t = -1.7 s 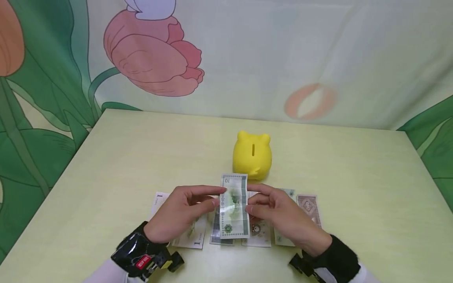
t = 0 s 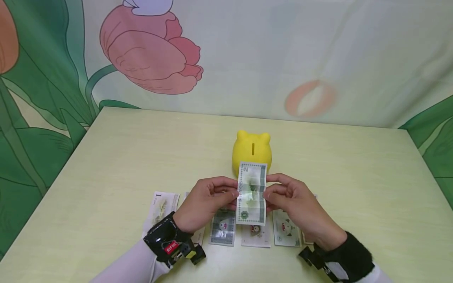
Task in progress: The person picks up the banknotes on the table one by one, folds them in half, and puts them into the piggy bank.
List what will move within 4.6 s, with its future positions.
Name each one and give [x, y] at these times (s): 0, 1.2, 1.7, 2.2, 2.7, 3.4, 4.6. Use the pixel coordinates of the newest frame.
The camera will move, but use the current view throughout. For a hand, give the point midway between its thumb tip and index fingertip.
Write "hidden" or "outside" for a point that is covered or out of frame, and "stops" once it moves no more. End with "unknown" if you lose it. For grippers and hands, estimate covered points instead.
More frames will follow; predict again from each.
green and white banknote: [252, 193] [251, 197] [251, 206] [249, 203] [249, 202] stops
right hand: [254, 182] [253, 184] [253, 188] [249, 188] stops

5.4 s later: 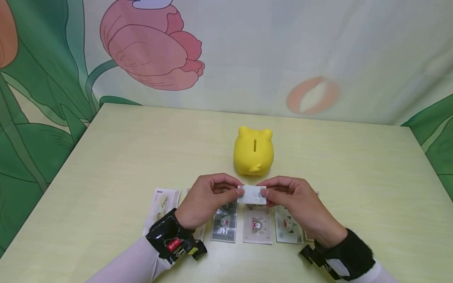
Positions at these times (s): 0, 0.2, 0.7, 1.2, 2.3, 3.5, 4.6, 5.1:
left hand: [237, 184] [238, 182] [238, 187] [238, 189] [239, 192] [238, 188] [240, 194] [241, 195]
right hand: [251, 184] [251, 183] [249, 187] [249, 187] [248, 193] [249, 190] [247, 193] [247, 194]

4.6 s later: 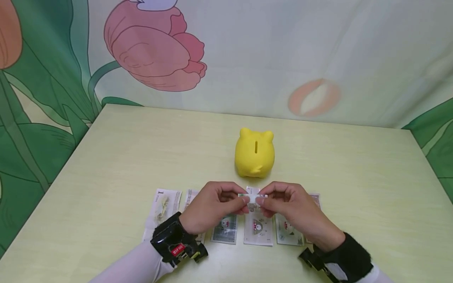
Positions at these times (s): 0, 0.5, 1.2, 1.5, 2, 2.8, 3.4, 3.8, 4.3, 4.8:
green and white banknote: [253, 198] [253, 199] [253, 202] [253, 202] [253, 202] [252, 196] [262, 182] [281, 163] [272, 147] [265, 145]
left hand: [242, 194] [243, 195] [243, 198] [243, 198] [242, 196] [241, 190] [243, 177] [251, 172] [256, 168] [255, 167]
right hand: [249, 193] [248, 194] [248, 198] [248, 198] [248, 197] [250, 190] [261, 176] [274, 160] [265, 145] [259, 141]

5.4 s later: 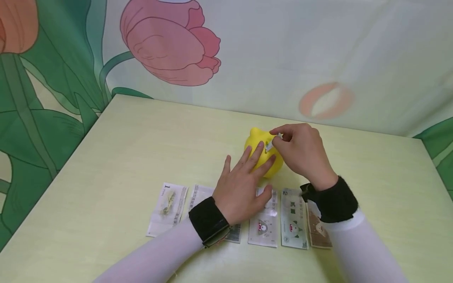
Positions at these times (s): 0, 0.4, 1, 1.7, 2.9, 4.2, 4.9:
right hand: [264, 137] [261, 134] [256, 137] [258, 143] [259, 145] [257, 146] [267, 150]

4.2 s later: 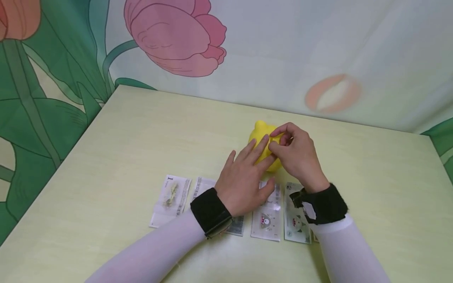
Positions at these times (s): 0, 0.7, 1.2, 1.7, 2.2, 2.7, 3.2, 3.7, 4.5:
reddish-brown banknote: [324, 228] [324, 228] [324, 228] [324, 228] [324, 228] [342, 220] [344, 217] [345, 215] [316, 208]
left hand: [265, 164] [268, 161] [291, 179] [305, 201] [307, 201] [309, 202] [311, 205] [309, 203] [276, 190]
right hand: [262, 141] [272, 144] [298, 156] [321, 180] [331, 196] [331, 201] [331, 198] [331, 199] [304, 197]

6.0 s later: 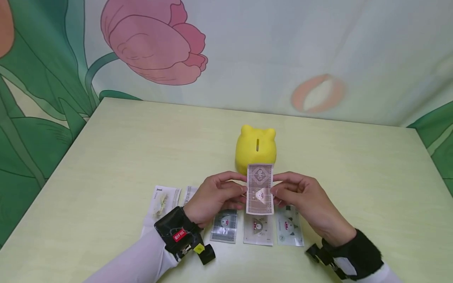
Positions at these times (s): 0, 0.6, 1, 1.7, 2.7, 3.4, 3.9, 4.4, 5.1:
left hand: [240, 180] [243, 181] [246, 187] [243, 182] [242, 179] [243, 180] [245, 183] [246, 184] [248, 186]

